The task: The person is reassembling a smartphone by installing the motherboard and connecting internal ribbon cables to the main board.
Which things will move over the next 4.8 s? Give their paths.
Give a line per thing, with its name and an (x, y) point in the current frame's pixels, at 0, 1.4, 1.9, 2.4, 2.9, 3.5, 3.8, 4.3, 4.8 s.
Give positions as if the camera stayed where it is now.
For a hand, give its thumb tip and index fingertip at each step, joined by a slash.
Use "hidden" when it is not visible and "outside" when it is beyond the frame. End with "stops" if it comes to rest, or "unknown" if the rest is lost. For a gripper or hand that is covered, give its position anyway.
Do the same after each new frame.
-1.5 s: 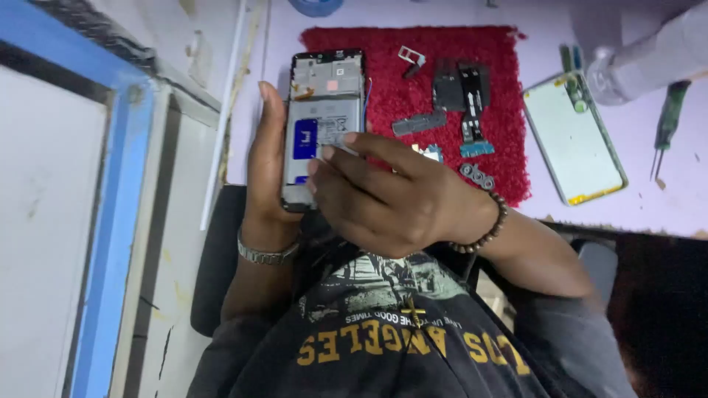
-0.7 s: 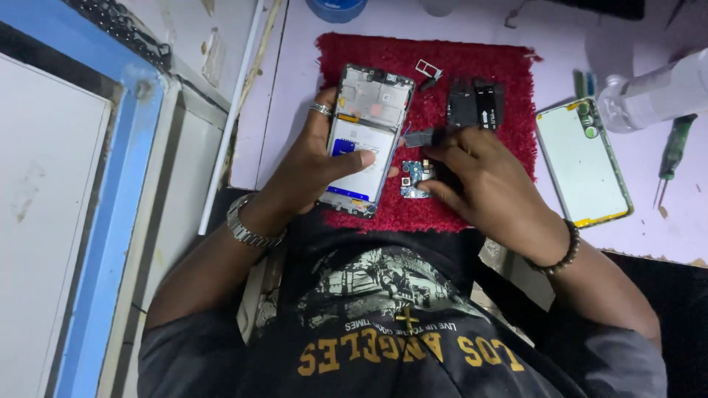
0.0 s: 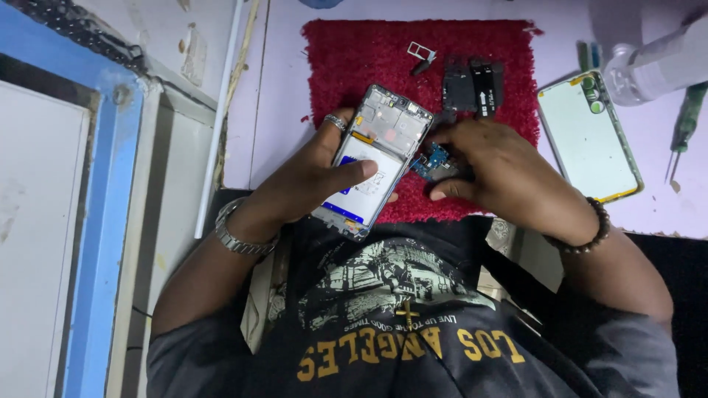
open smartphone chassis with battery: (373, 161) (353, 145) stops
blue motherboard: (438, 165) (441, 124) (418, 124) (420, 130) (437, 138) (445, 142) (445, 141) (428, 122) (432, 134)
small square camera module: hidden (443, 115) (431, 119) hidden hidden hidden hidden (427, 112) hidden
left hand: (374, 165)/(370, 116) (423, 147)/(424, 121) (416, 150)/(417, 115) (426, 165)/(426, 130) (435, 193)/(443, 127) (437, 194)/(447, 134) (439, 177)/(432, 126) (414, 157)/(406, 110) (430, 176)/(431, 121)
right hand: (434, 201)/(431, 143) (435, 158)/(461, 110) (446, 136)/(450, 130) (436, 143)/(441, 135) (445, 141)/(454, 143) (454, 149)/(460, 148) (473, 120)/(474, 123) (478, 116)/(479, 118) (441, 136)/(453, 131)

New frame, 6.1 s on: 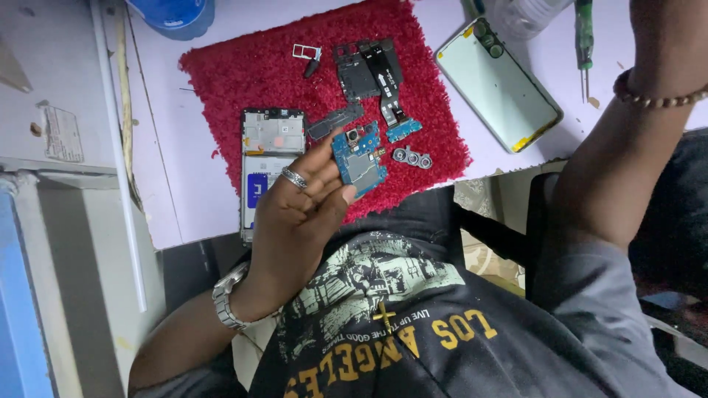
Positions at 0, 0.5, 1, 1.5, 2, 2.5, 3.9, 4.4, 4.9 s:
blue motherboard: (360, 159) (368, 161) (367, 165) (363, 169) (350, 174) (344, 169) (352, 170) (342, 167) (337, 165)
small square camera module: (353, 136) (364, 137) (363, 139) (359, 151) (349, 152) hidden (340, 134) stops
left hand: (353, 189)/(336, 132) (361, 193)/(345, 128) (359, 194)/(342, 134) (352, 195)/(339, 156) (349, 195)/(341, 155) (349, 196)/(344, 151) (338, 185)/(338, 131) (341, 183)/(338, 138) (347, 189)/(355, 157)

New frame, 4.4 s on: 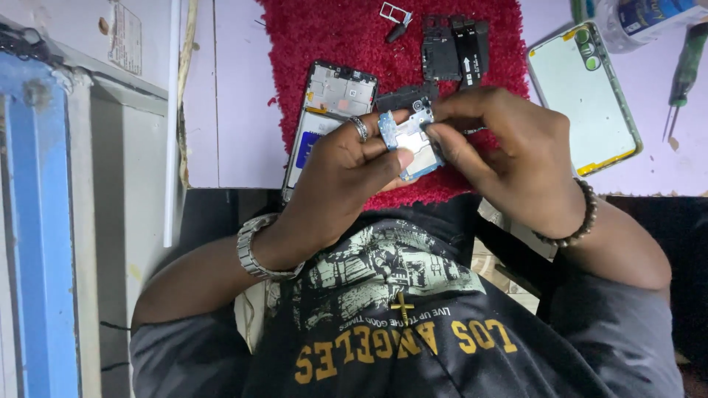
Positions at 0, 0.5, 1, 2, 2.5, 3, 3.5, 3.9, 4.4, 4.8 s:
blue motherboard: (412, 142) (411, 137) (422, 140) (423, 146) (425, 145) (431, 153) (427, 147) (425, 143) (431, 149) (400, 123)
left hand: (409, 158)/(409, 110) (418, 166)/(431, 134) (420, 179)/(423, 126) (421, 184)/(422, 131) (419, 183)/(425, 134) (423, 186)/(429, 141) (422, 184)/(428, 137) (422, 181)/(428, 131) (425, 187)/(430, 142) (380, 133)/(397, 100)
right hand: (433, 132)/(440, 113) (425, 136)/(435, 128) (434, 130)/(446, 133) (429, 133)/(438, 138) (434, 136)/(443, 137) (439, 142)/(447, 144) (439, 134)/(449, 136) (436, 133)/(446, 134) (442, 137)/(445, 139) (463, 119)/(463, 114)

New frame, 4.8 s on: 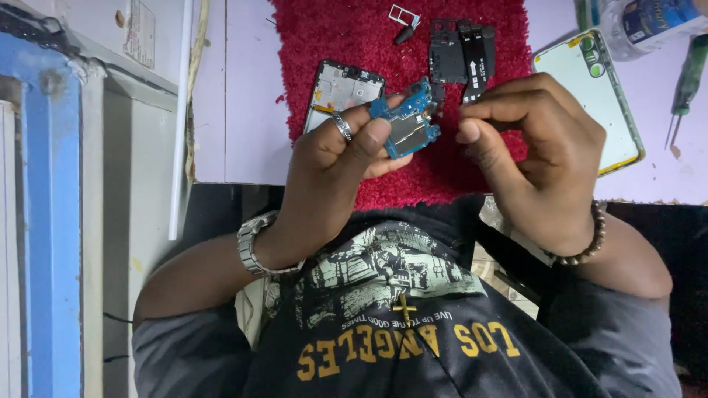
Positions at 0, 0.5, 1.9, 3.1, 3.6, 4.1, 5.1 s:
blue motherboard: (405, 122) (347, 84) (395, 139) stops
left hand: (385, 130)/(402, 100) (353, 85)/(351, 58) (403, 152)/(406, 115) (399, 139)/(405, 127) (402, 141)/(406, 129) (396, 140)/(402, 130) (397, 150)/(404, 138)
right hand: (466, 118)/(467, 114) (468, 76)/(468, 67) (436, 127)/(453, 108) (418, 125)/(432, 136) (424, 141)/(423, 132) (418, 141)/(418, 129) (421, 142)/(419, 139)

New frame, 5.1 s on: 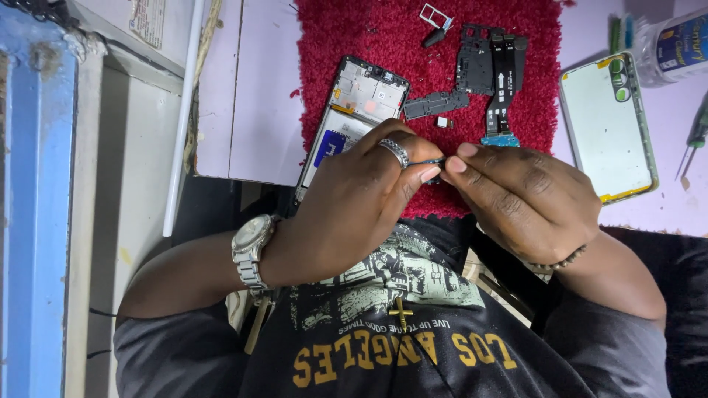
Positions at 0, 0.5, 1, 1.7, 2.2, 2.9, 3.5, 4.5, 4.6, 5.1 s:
blue motherboard: (424, 164) (424, 165) (417, 159) (398, 110) (408, 133) (412, 142) (416, 143) (420, 147) (422, 151) (423, 154)
small square camera module: (442, 122) (442, 122) (442, 122) (442, 119) (448, 126) (457, 138) (443, 144) (444, 152) (446, 155) (446, 157)
left hand: (424, 171)/(433, 159) (433, 172)/(437, 163) (424, 154)/(422, 147) (401, 122)/(402, 89) (414, 146)/(420, 110) (420, 148)/(423, 121) (431, 159)/(431, 126) (431, 158)/(436, 140) (433, 163)/(436, 141) (433, 165)/(437, 147)
right hand: (451, 165)/(452, 163) (449, 169)/(460, 164) (462, 180)/(470, 161) (431, 145)/(452, 117) (477, 113)/(480, 111) (463, 140)/(470, 130) (454, 141)/(455, 137) (450, 156)/(451, 145) (453, 159)/(454, 148) (452, 160)/(457, 149)

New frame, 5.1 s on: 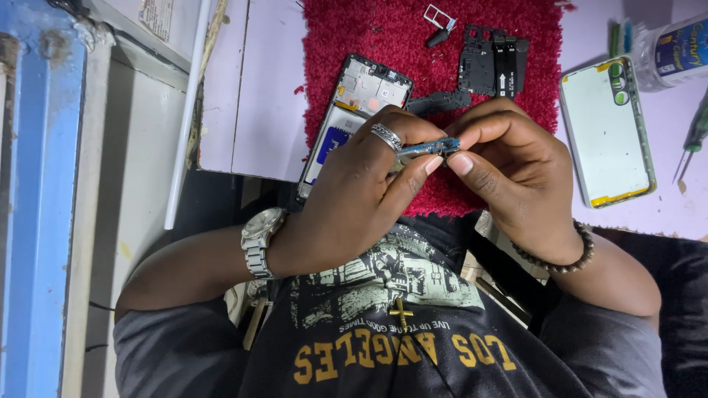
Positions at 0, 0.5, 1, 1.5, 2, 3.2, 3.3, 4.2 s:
blue motherboard: (426, 149) (426, 153) (429, 158) (435, 167) (434, 169) (410, 134) (413, 132) (419, 138)
small square camera module: (448, 153) (448, 157) (451, 162) hidden hidden (439, 131) (442, 129) (442, 124)
left hand: (436, 159)/(439, 141) (435, 165)/(440, 148) (435, 171)/(439, 146) (438, 173)/(441, 155) (436, 173)/(440, 157) (420, 142)/(418, 114) (419, 138)/(423, 114) (432, 154)/(420, 116)
right hand: (454, 156)/(459, 145) (453, 161)/(457, 151) (456, 164)/(462, 154) (461, 168)/(463, 160) (457, 174)/(463, 163) (452, 151)/(449, 137) (458, 148)/(455, 139) (473, 137)/(471, 132)

